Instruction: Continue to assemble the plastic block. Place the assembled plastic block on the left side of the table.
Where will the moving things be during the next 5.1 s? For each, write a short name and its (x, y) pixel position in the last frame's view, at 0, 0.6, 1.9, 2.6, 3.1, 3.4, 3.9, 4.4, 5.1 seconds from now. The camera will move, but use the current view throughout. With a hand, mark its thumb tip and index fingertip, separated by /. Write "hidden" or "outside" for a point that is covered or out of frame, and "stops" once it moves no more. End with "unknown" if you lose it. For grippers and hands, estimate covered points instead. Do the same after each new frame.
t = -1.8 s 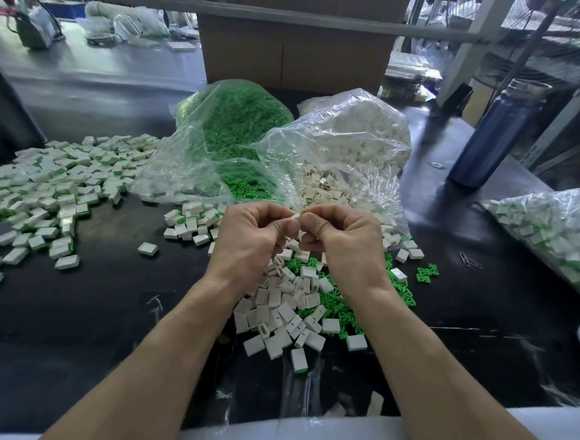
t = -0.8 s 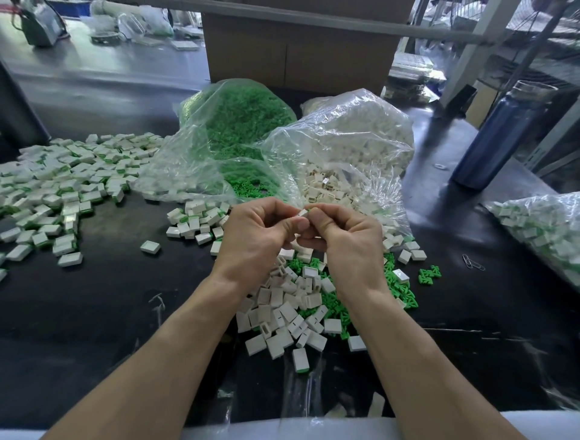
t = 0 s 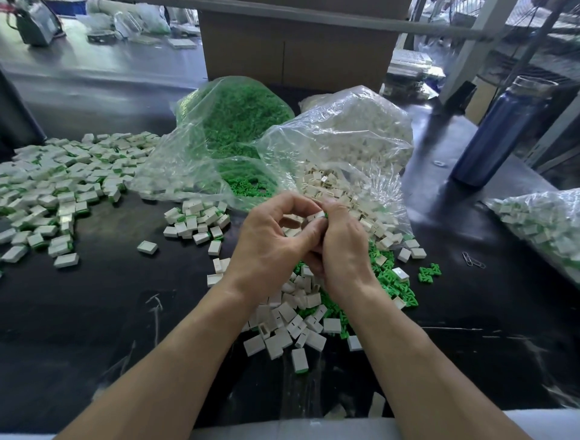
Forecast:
white plastic block with green insert: (316, 217) (319, 217) (303, 205) hidden hidden hidden hidden hidden hidden
white plastic block shell: hidden hidden hidden hidden hidden (272, 229) (275, 219) (290, 206) (297, 214)
left hand: (323, 223)/(319, 219) (324, 222)/(321, 220) (307, 210)/(304, 204) (211, 203)/(212, 197) (245, 201)/(237, 220) (278, 225)/(265, 230) (284, 217)/(277, 217) (293, 213)/(292, 209) (300, 219)/(301, 214)
right hand: (325, 197)/(291, 211) (330, 198)/(293, 204) (337, 186)/(308, 218) (315, 217)/(314, 228) (320, 221)/(321, 229) (323, 239)/(326, 242) (303, 259)/(311, 258) (322, 211)/(317, 206) (312, 216)/(308, 208)

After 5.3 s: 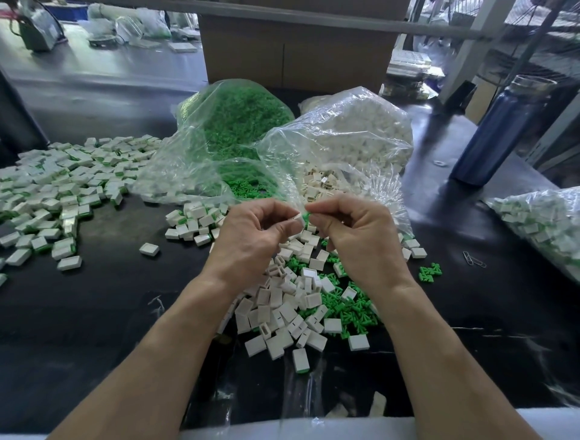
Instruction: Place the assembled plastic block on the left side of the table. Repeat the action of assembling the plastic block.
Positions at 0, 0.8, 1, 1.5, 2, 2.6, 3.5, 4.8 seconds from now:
white plastic block shell: (297, 217) (293, 221) (293, 219) (301, 218) (297, 213) (302, 217) (315, 220) (322, 225)
green plastic insert: (305, 218) (297, 223) (297, 219) (308, 214) (305, 209) (308, 212) (323, 219) (328, 225)
left hand: (300, 224)/(300, 222) (289, 228)/(296, 226) (289, 224)/(296, 225) (300, 226)/(308, 207) (296, 212)/(303, 201) (299, 216)/(305, 199) (317, 227)/(316, 218) (323, 229)/(323, 228)
right hand: (313, 218)/(307, 207) (301, 225)/(303, 226) (301, 221)/(302, 222) (313, 217)/(312, 216) (305, 212)/(305, 212) (307, 217)/(308, 217) (329, 190)/(305, 239) (326, 203)/(297, 225)

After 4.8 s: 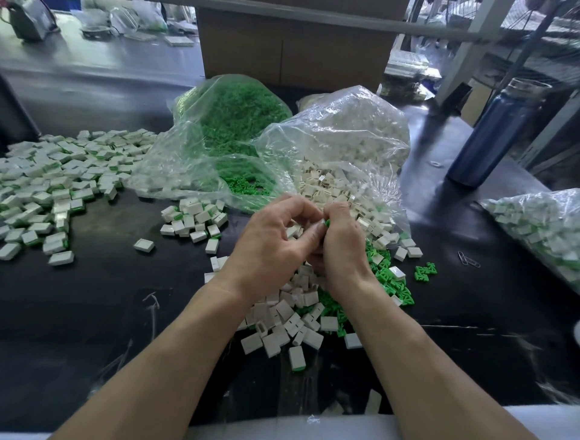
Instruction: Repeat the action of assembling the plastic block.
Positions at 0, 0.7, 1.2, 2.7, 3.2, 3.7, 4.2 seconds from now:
white plastic block shell: (320, 223) (319, 224) (320, 224) (319, 218) (314, 209) (292, 207) hidden
green plastic insert: (326, 223) (326, 224) (325, 224) hidden (318, 209) (297, 207) hidden
left hand: (321, 227)/(321, 225) (316, 229)/(317, 226) (317, 230)/(320, 226) (321, 225)/(323, 221) (312, 213)/(314, 214) (291, 212)/(296, 209) (229, 206)/(228, 203)
right hand: (324, 201)/(295, 222) (316, 205)/(296, 229) (319, 204)/(288, 218) (327, 199)/(289, 213) (331, 196)/(305, 226) (301, 208)/(300, 211) (308, 215)/(309, 224)

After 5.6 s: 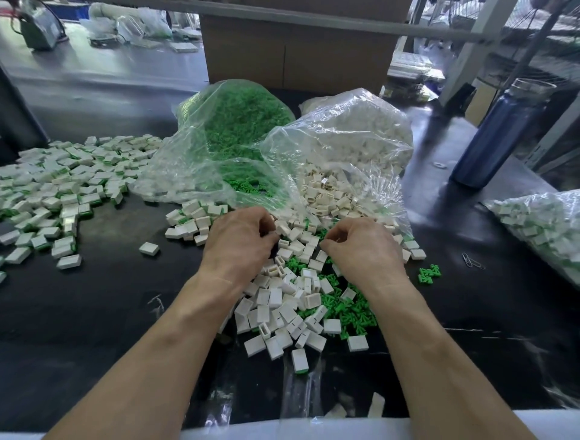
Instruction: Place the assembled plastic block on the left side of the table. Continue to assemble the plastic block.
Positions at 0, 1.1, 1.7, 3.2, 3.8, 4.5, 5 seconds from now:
white plastic block shell: hidden (285, 213) (289, 215) (298, 214) (295, 212) (300, 209) (320, 222)
green plastic insert: hidden (310, 219) (302, 219) (302, 213) (299, 210) (305, 206) (327, 220)
left hand: (278, 228)/(274, 230) (287, 222)/(286, 206) (295, 217)/(290, 212) (298, 216)/(295, 218) (291, 213)/(294, 215) (304, 210)/(303, 210) (324, 229)/(321, 222)
right hand: (325, 236)/(325, 242) (312, 218)/(306, 208) (308, 215)/(307, 208) (310, 208)/(308, 206) (305, 207)/(305, 206) (328, 197)/(308, 196) (326, 197)/(298, 219)

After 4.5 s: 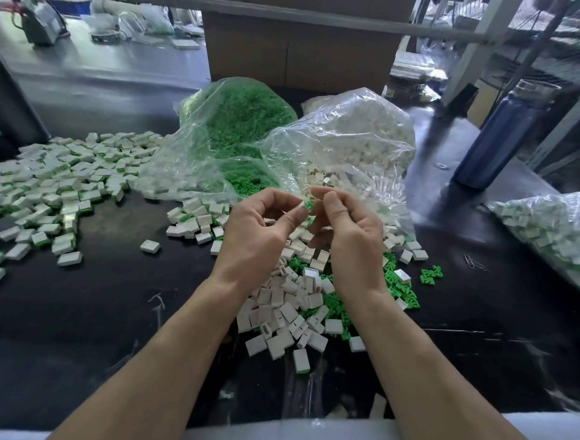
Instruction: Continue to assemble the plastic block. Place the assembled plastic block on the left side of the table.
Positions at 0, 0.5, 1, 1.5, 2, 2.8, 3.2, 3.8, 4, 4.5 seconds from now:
white plastic block shell: (303, 208) (323, 222) (324, 222) (325, 221) (325, 219) (298, 208) hidden hidden hidden hidden
green plastic insert: (308, 205) (329, 220) (333, 221) (332, 219) (320, 214) (302, 206) hidden hidden hidden hidden
left hand: (306, 209)/(305, 209) (326, 228)/(324, 221) (329, 231)/(327, 224) (326, 229)/(327, 224) (325, 227)/(326, 223) (303, 210)/(300, 208) (287, 221)/(286, 218) (214, 204)/(214, 204) (213, 203)/(209, 204) (274, 234)/(269, 233)
right hand: (330, 196)/(311, 196) (328, 197)/(301, 219) (330, 199)/(297, 214) (332, 201)/(294, 206) (332, 202)/(298, 204) (308, 206)/(303, 206) (304, 216)/(302, 218) (309, 218)/(307, 226) (310, 218)/(309, 226) (319, 225)/(319, 231)

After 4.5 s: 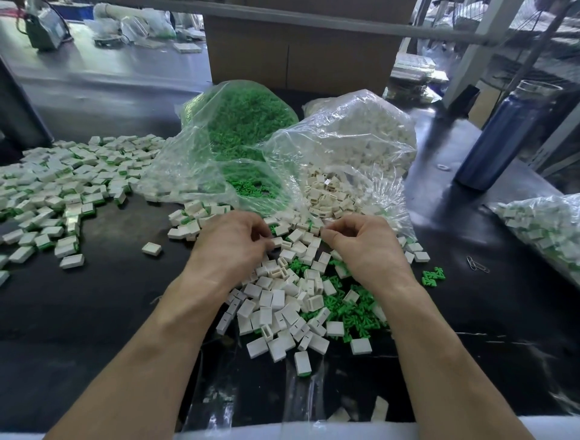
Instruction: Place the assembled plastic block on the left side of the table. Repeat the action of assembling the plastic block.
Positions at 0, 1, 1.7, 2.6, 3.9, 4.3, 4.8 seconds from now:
white plastic block shell: hidden (285, 227) (289, 218) (296, 220) (299, 218) (300, 214) (296, 218)
green plastic insert: hidden hidden (311, 218) (302, 216) (303, 214) (304, 211) (299, 214)
left hand: (275, 236)/(270, 235) (286, 230)/(286, 221) (289, 219)/(292, 212) (300, 225)/(298, 219) (297, 220)/(300, 217) stops
right hand: (320, 227)/(320, 233) (295, 248)/(299, 246) (314, 215)/(310, 211) (307, 218)/(303, 207) (308, 214)/(308, 215) (307, 213)/(307, 214) (303, 218)/(302, 217)

